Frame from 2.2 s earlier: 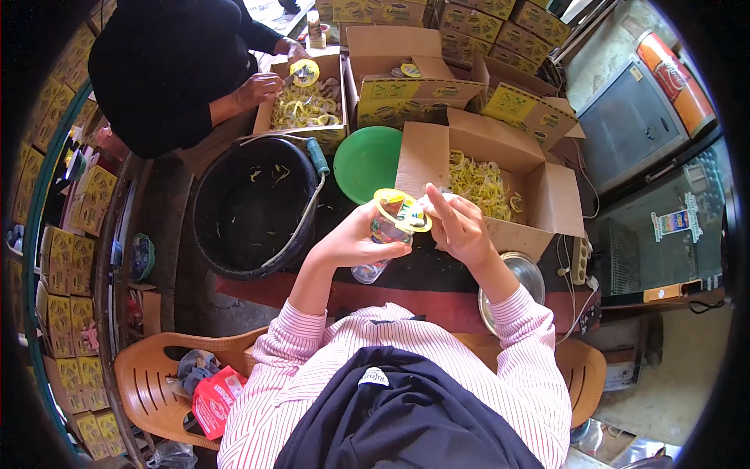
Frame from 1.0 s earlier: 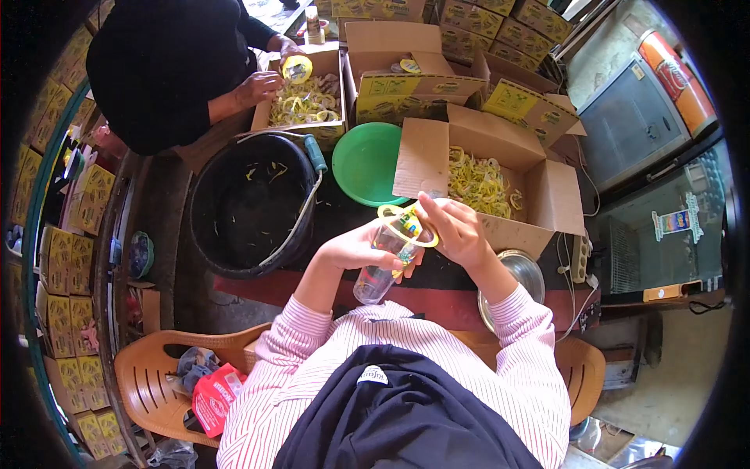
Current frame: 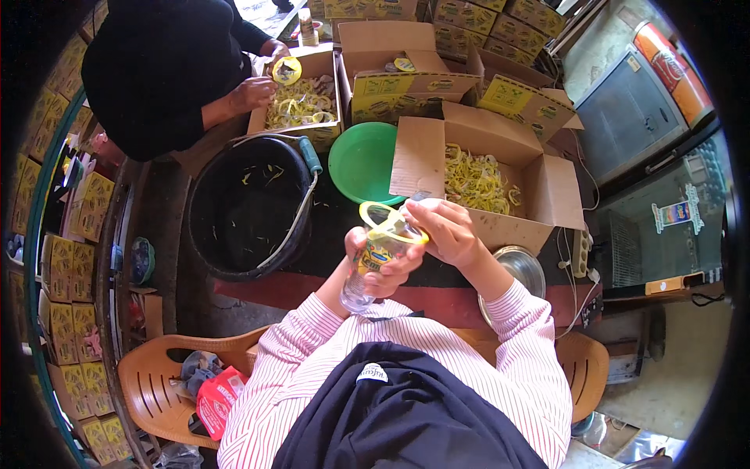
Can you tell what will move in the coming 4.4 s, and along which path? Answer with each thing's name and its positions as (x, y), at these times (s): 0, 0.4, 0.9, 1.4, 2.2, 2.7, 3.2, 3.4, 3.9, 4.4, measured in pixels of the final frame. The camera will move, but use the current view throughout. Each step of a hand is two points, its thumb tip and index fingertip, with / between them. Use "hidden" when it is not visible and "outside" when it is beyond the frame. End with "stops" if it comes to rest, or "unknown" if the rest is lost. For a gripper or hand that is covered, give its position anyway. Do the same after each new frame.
clear plastic cup with yellow rim: (376, 260) (383, 263) (385, 271) (390, 246) (381, 248) (366, 252) (335, 237) (251, 212) (255, 220) (280, 203)
small knife: (396, 219) (408, 209) (468, 211) (488, 211) (496, 241) (499, 256) (505, 256) (506, 255) (498, 272) (498, 272)
piece of printed lid film: (388, 230) (394, 232) (473, 154) hidden hidden hidden hidden hidden hidden hidden
left hand: (359, 242)/(414, 256) (354, 244)/(411, 269) (357, 261)/(420, 272) (391, 270)/(416, 218) (398, 283)/(392, 217) (384, 289)/(367, 221) (354, 263)/(329, 200) (214, 214)/(239, 182) (228, 222)/(251, 200) (209, 255)/(239, 245)
right hand: (406, 238)/(409, 201) (411, 235)/(404, 217) (500, 148)/(494, 133) (495, 217)/(496, 184) (484, 260)/(502, 253) (491, 258)/(510, 253) (494, 257)/(516, 256) (501, 255)/(520, 253) (290, 263)/(286, 201) (300, 229)/(306, 191)

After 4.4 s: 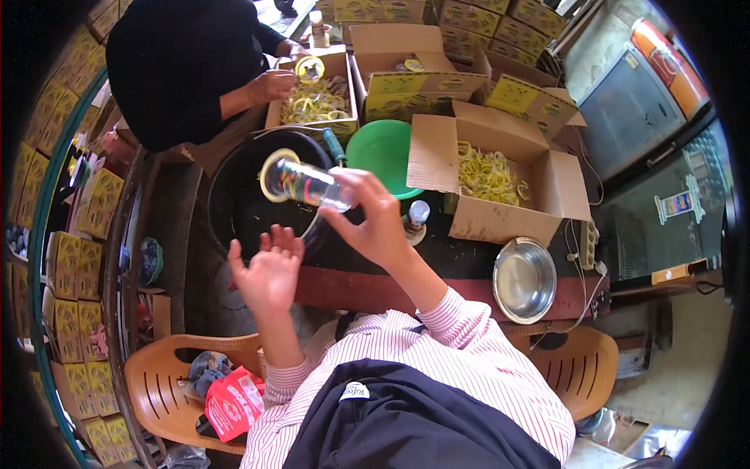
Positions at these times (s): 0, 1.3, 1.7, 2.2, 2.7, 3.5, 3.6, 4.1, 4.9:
clear plastic cup with yellow rim: (309, 185) (408, 223) stops
left hand: (230, 242)/(261, 232) outside (274, 222)/(265, 216) (262, 241)/(256, 237) (262, 248)/(257, 245) (262, 248)/(257, 246) (262, 246)/(257, 245) (258, 244)/(255, 244) (261, 245)/(248, 240)
right hand: (328, 212)/(335, 175) (407, 221)/(417, 198) (422, 156)/(440, 139) (415, 51)/(416, 49) (420, 93)/(422, 93) (412, 96)/(418, 76) (411, 97)/(420, 78) (412, 96)/(415, 82) (421, 63)/(428, 65)

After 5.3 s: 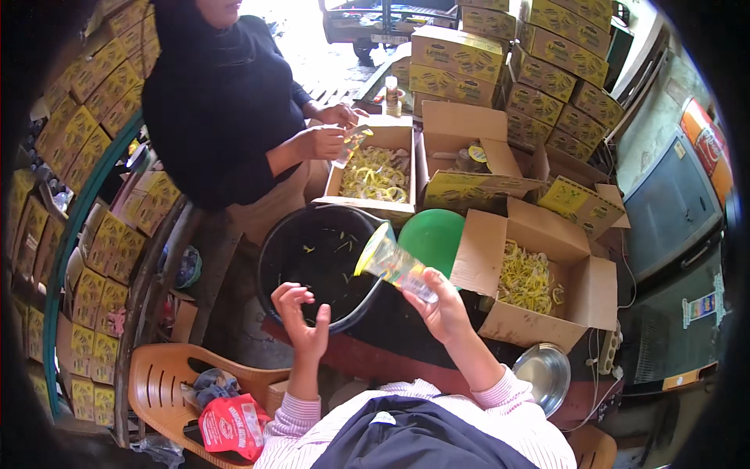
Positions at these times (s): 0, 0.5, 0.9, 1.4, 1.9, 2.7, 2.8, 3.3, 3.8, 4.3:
clear plastic cup with yellow lemon lid: (396, 265) (348, 317) (306, 266) (292, 264) (292, 262) (306, 270) (307, 271) (317, 270) stops
small knife: hidden hidden hidden hidden hidden (541, 368) (555, 370) (378, 253) (314, 258) (314, 260)
left hand: (327, 307)/(302, 287) (343, 313)/(342, 281) (312, 264)/(303, 251) (299, 256)/(290, 246) (298, 255)/(290, 246) (320, 268)/(311, 257) (323, 272)/(311, 258) (335, 278)/(314, 255) stops
right hand: (432, 269)/(422, 267) (405, 351)/(413, 331) (548, 348)/(547, 344) (531, 380)/(537, 374) (532, 353)/(529, 357) (548, 361)/(549, 365) (553, 365)/(558, 368) (397, 272)/(389, 247) (331, 270)/(318, 256) (330, 269)/(318, 259)

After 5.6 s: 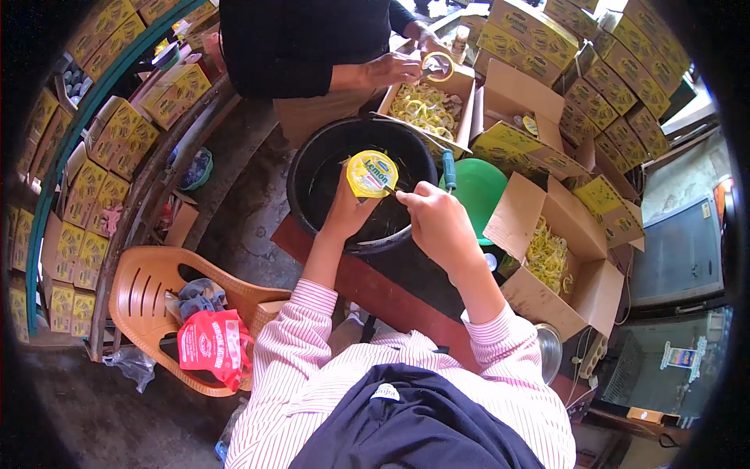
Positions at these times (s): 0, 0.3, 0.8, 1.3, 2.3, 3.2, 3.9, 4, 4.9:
clear plastic cup with yellow lemon lid: (370, 179) (368, 184) (371, 187) (373, 189) (373, 188) (357, 190) stops
small knife: (390, 191) (393, 181) (369, 177) (371, 179) (380, 178) (483, 249) (470, 271) stops
left hand: (384, 193)/(368, 161) (384, 197)/(372, 166) (385, 201)/(378, 170) (389, 204)/(381, 172) (386, 204)/(379, 172) (378, 202)/(372, 168) (373, 205)/(372, 172) (373, 205)/(372, 172) (369, 198)/(384, 187)
right hand: (415, 209)/(402, 198) (425, 192)/(407, 181) (399, 180)/(380, 174) (400, 182)/(380, 179) (414, 177)/(395, 176) (498, 263)/(494, 250) (482, 284)/(480, 273) stops

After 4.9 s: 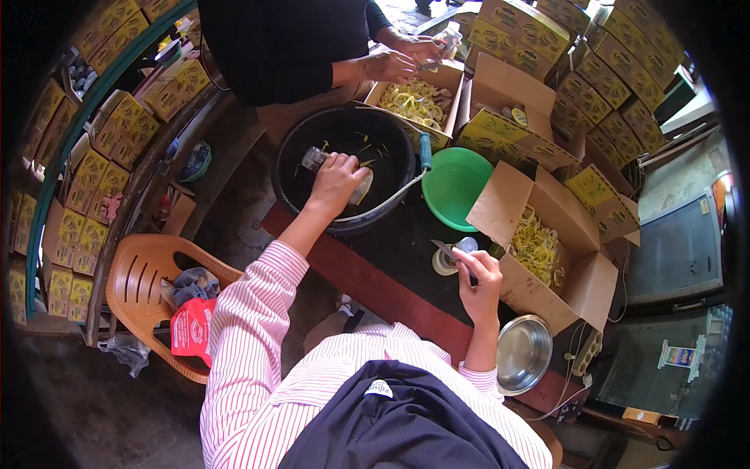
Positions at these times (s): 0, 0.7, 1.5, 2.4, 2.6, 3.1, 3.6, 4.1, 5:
clear plastic cup with yellow lemon lid: (337, 172) (334, 158) (323, 105) (305, 172) (298, 175) (299, 182) (306, 182) (305, 185) (326, 144)
small knife: (448, 250) (452, 260) (450, 265) (452, 265) (451, 267) (457, 268) (460, 268) (456, 265) (463, 267)
left hand: (351, 181)/(366, 171) (349, 170)/(357, 164) (335, 118)/(348, 112) (313, 190)/(317, 168) (312, 208)/(305, 178) (312, 207)/(299, 177) (316, 204)/(304, 177) (318, 205)/(302, 180) (350, 144)/(333, 128)
right hand: (461, 264)/(457, 251) (465, 274)/(461, 262) (461, 276)/(461, 261) (463, 279)/(462, 263) (463, 279)/(461, 263) (470, 283)/(470, 267) (470, 281)/(471, 266) (466, 280)/(466, 265) (471, 280)/(475, 263)

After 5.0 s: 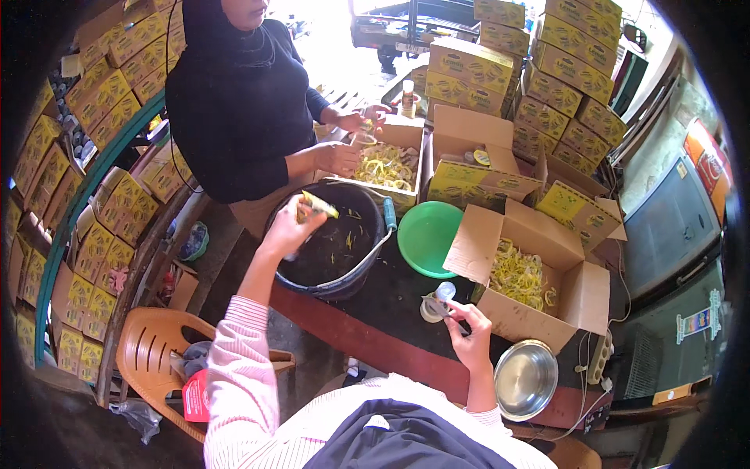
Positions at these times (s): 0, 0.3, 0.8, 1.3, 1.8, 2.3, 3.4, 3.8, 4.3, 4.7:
clear plastic cup with yellow lemon lid: (305, 220) (344, 224) (365, 245) (373, 254) (382, 263) (391, 268) (406, 285) (412, 281) (421, 262) (440, 254)
small knife: (439, 308) (437, 265) (409, 249) (421, 261) (419, 256) (428, 252) (436, 255) (444, 251) (461, 248) (480, 250)
left hand: (324, 218)/(309, 205) (363, 219)/(346, 201) (384, 266)/(358, 229) unknown
right hand: (450, 319)/(449, 303) (439, 283)/(447, 263) (413, 264)/(419, 251) (415, 267)/(422, 259) (418, 271)/(422, 262) (427, 270)/(430, 256) (440, 271)/(441, 258) (446, 269)/(448, 259) (459, 266)/(464, 256) (475, 264)/(481, 254)

